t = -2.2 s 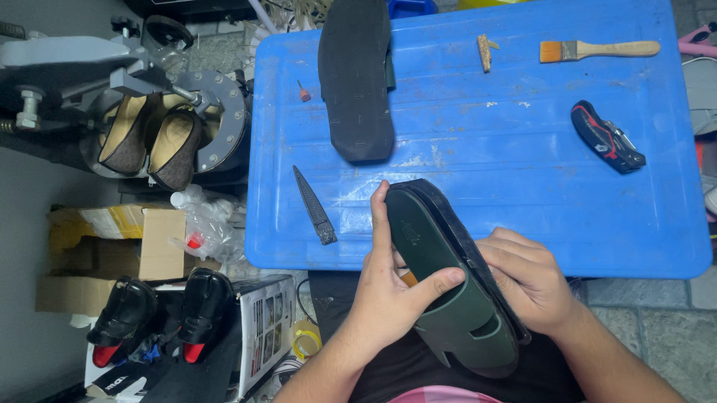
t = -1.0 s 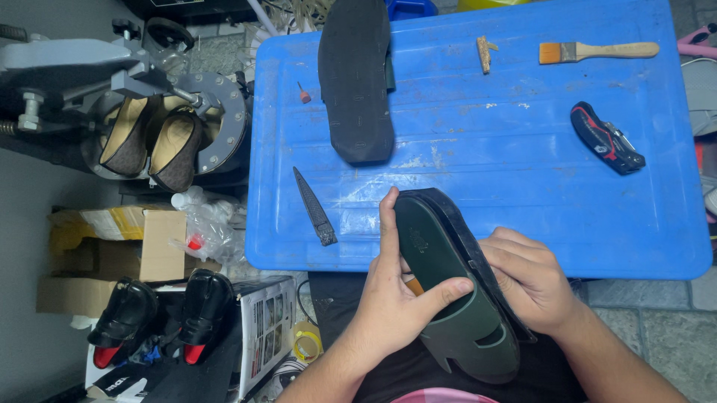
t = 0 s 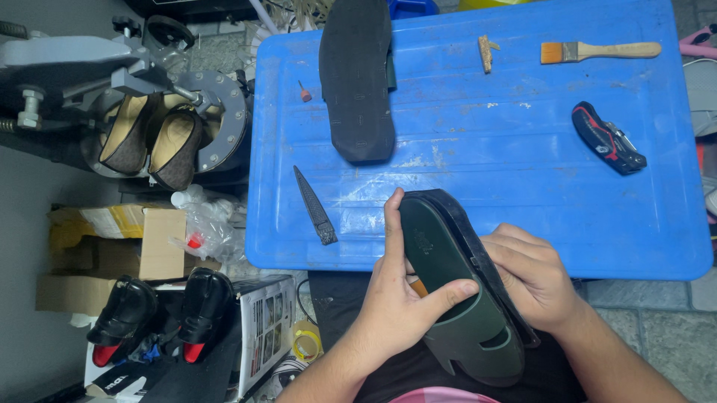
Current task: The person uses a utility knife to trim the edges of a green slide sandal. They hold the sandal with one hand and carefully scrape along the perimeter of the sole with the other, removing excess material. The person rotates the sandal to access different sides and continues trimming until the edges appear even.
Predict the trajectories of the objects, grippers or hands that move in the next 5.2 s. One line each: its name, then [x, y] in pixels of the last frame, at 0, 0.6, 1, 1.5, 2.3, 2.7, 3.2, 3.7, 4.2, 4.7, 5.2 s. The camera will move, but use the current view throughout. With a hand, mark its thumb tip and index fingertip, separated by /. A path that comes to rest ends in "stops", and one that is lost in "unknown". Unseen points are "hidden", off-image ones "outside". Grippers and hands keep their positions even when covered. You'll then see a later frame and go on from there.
green slide sandal with black sole: [462, 288] [463, 289] [464, 291] [466, 294] [466, 297] [467, 299] [469, 303] [470, 306] [451, 300] [447, 326] [449, 329]
left hand: [472, 284]/[389, 190] [472, 285]/[389, 192] [474, 289]/[389, 194] [477, 291]/[391, 197] [479, 297]/[395, 200] [482, 299]/[397, 200] [484, 304]/[399, 203] [487, 310]/[405, 205] [449, 271]/[425, 227] [456, 298]/[440, 263] [460, 302]/[440, 266]
right hand: [481, 266]/[468, 242] [477, 265]/[466, 241] [478, 265]/[466, 241] [478, 263]/[466, 241] [480, 263]/[468, 240] [481, 262]/[469, 239] [482, 258]/[470, 237] [484, 260]/[471, 237] [477, 274]/[467, 257] [476, 298]/[470, 278] [475, 296]/[467, 274]

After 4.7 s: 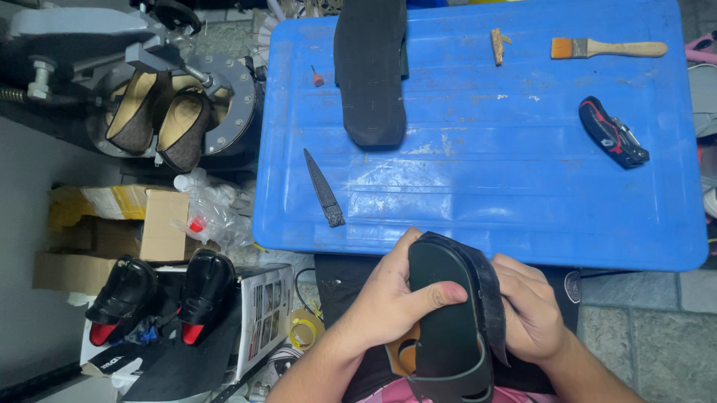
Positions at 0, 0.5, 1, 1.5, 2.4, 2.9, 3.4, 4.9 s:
green slide sandal with black sole: [450, 319] [452, 323] [451, 324] [454, 326] [448, 314] [445, 315] [445, 322] [426, 313]
left hand: [461, 292]/[445, 258] [465, 296]/[445, 261] [467, 300]/[446, 263] [470, 303]/[448, 266] [467, 297]/[449, 256] [464, 299]/[450, 262] [468, 308]/[452, 268] [454, 318]/[435, 275]
right hand: [479, 293]/[475, 274] [479, 292]/[472, 270] [481, 290]/[473, 268] [483, 289]/[476, 270] [486, 277]/[476, 260] [485, 278]/[476, 266] [491, 283]/[474, 264] [474, 290]/[454, 273]

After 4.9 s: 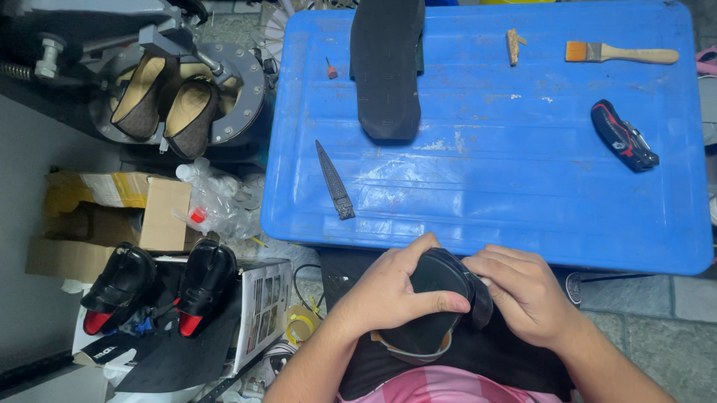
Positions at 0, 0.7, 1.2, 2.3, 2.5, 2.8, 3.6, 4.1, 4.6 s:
green slide sandal with black sole: [435, 305] [440, 305] [426, 286] [433, 294] [435, 296] [436, 297] [410, 284] [410, 286] [418, 289]
small metal trimming knife: hidden [483, 282] [463, 277] [466, 283] [466, 283] [466, 283] [445, 279] stops
left hand: [464, 309]/[444, 268] [472, 323]/[447, 273] [451, 305]/[430, 267] [460, 314]/[436, 280] [462, 316]/[439, 282] [464, 318]/[440, 286] [423, 307]/[413, 267] [422, 306]/[417, 272] [428, 310]/[423, 278]
right hand: [482, 284]/[463, 267] [487, 285]/[467, 271] [471, 284]/[454, 265] [474, 291]/[456, 275] [475, 290]/[457, 277] [476, 290]/[456, 275] [457, 288]/[438, 273] stops

